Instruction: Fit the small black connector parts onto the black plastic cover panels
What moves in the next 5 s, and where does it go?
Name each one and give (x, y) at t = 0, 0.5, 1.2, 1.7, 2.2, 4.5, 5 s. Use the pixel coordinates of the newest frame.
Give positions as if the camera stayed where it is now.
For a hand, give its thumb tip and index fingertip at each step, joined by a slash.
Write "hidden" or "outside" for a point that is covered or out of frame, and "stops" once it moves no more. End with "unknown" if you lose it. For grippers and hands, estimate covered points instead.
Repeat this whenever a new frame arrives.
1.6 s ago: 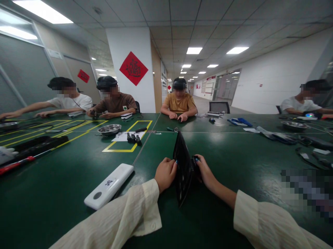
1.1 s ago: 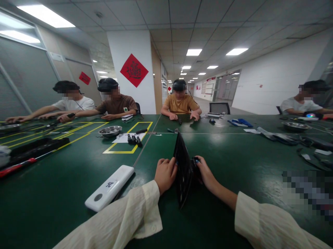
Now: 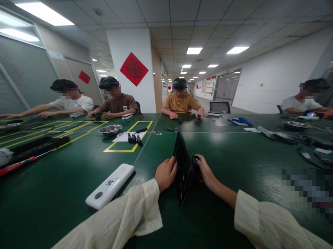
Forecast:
glossy black plastic cover panel: (183, 167) (183, 167) (183, 167) (183, 167) (183, 167) (180, 178) (180, 183)
right hand: (196, 159)/(193, 158) (196, 159)/(193, 158) (196, 159)/(193, 158) (196, 159)/(193, 158) (196, 159)/(193, 158) (190, 166)/(195, 150) (190, 169)/(193, 151)

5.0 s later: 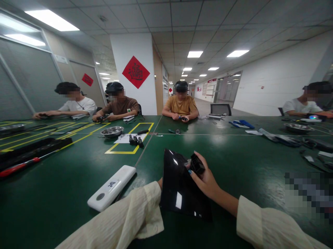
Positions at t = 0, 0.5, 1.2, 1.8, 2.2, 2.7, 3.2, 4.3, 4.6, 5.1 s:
glossy black plastic cover panel: (182, 185) (184, 188) (182, 191) (183, 191) (183, 191) (188, 181) (191, 181) (200, 179) (201, 180) (210, 180)
small black connector part: (196, 165) (195, 166) (188, 171) (188, 171) (189, 170) (192, 163) (195, 164) (200, 161) (201, 161) (211, 162)
right hand: (191, 171)/(195, 153) (191, 174)/(193, 154) (188, 189)/(191, 162) (178, 238)/(159, 223) (178, 232)/(159, 222) (177, 216)/(166, 197) (175, 210)/(168, 190) (176, 210)/(172, 187) (178, 199)/(175, 185) (186, 190)/(182, 179)

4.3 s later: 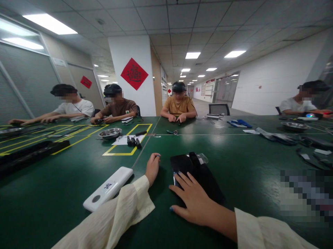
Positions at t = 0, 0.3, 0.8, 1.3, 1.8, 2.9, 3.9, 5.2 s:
glossy black plastic cover panel: (196, 179) (197, 180) (206, 179) (209, 178) (224, 176) (245, 162) (251, 158) (251, 157)
small black connector part: (197, 161) (198, 161) (207, 162) (210, 159) (225, 158) (246, 149) (252, 146) (253, 145)
left hand: (158, 157)/(160, 157) (159, 157)/(161, 157) (160, 158)/(162, 158) (160, 158)/(163, 158) (162, 158)/(164, 159) (163, 159)/(165, 160) stops
right hand: (171, 211)/(168, 188) (174, 200)/(171, 185) (182, 191)/(179, 180) (185, 190)/(182, 175) (201, 179)/(198, 170) (224, 161)/(219, 156) (236, 158)/(225, 153) (235, 145)/(237, 137)

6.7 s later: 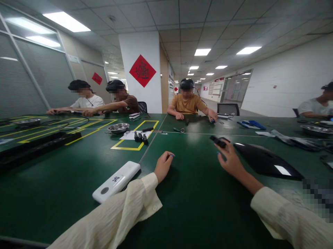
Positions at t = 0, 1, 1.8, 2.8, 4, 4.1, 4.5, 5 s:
glossy black plastic cover panel: (266, 160) (266, 160) (268, 159) (269, 157) (255, 146) (252, 146) (239, 147) (219, 152)
small black connector part: (219, 142) (179, 173) stops
right hand: (220, 154)/(215, 145) (226, 151)/(220, 145) (250, 153)/(261, 153) (246, 156)/(259, 151) (237, 154)/(247, 147) (236, 155)/(245, 147) (227, 157)/(233, 148) (211, 165)/(216, 157)

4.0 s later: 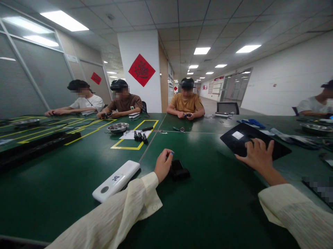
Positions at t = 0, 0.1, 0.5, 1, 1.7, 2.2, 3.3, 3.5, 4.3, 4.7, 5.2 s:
glossy black plastic cover panel: (254, 145) (252, 144) (239, 146) (219, 151) (202, 171) (202, 176) (206, 181) stops
right hand: (237, 153)/(246, 146) (236, 154)/(244, 146) (226, 156)/(233, 147) (210, 164)/(216, 156) (203, 160)/(208, 167) (204, 161)/(210, 169) (248, 152)/(251, 146) (246, 153)/(249, 147) (248, 154)/(252, 158) (253, 155)/(254, 162) (253, 157)/(257, 162)

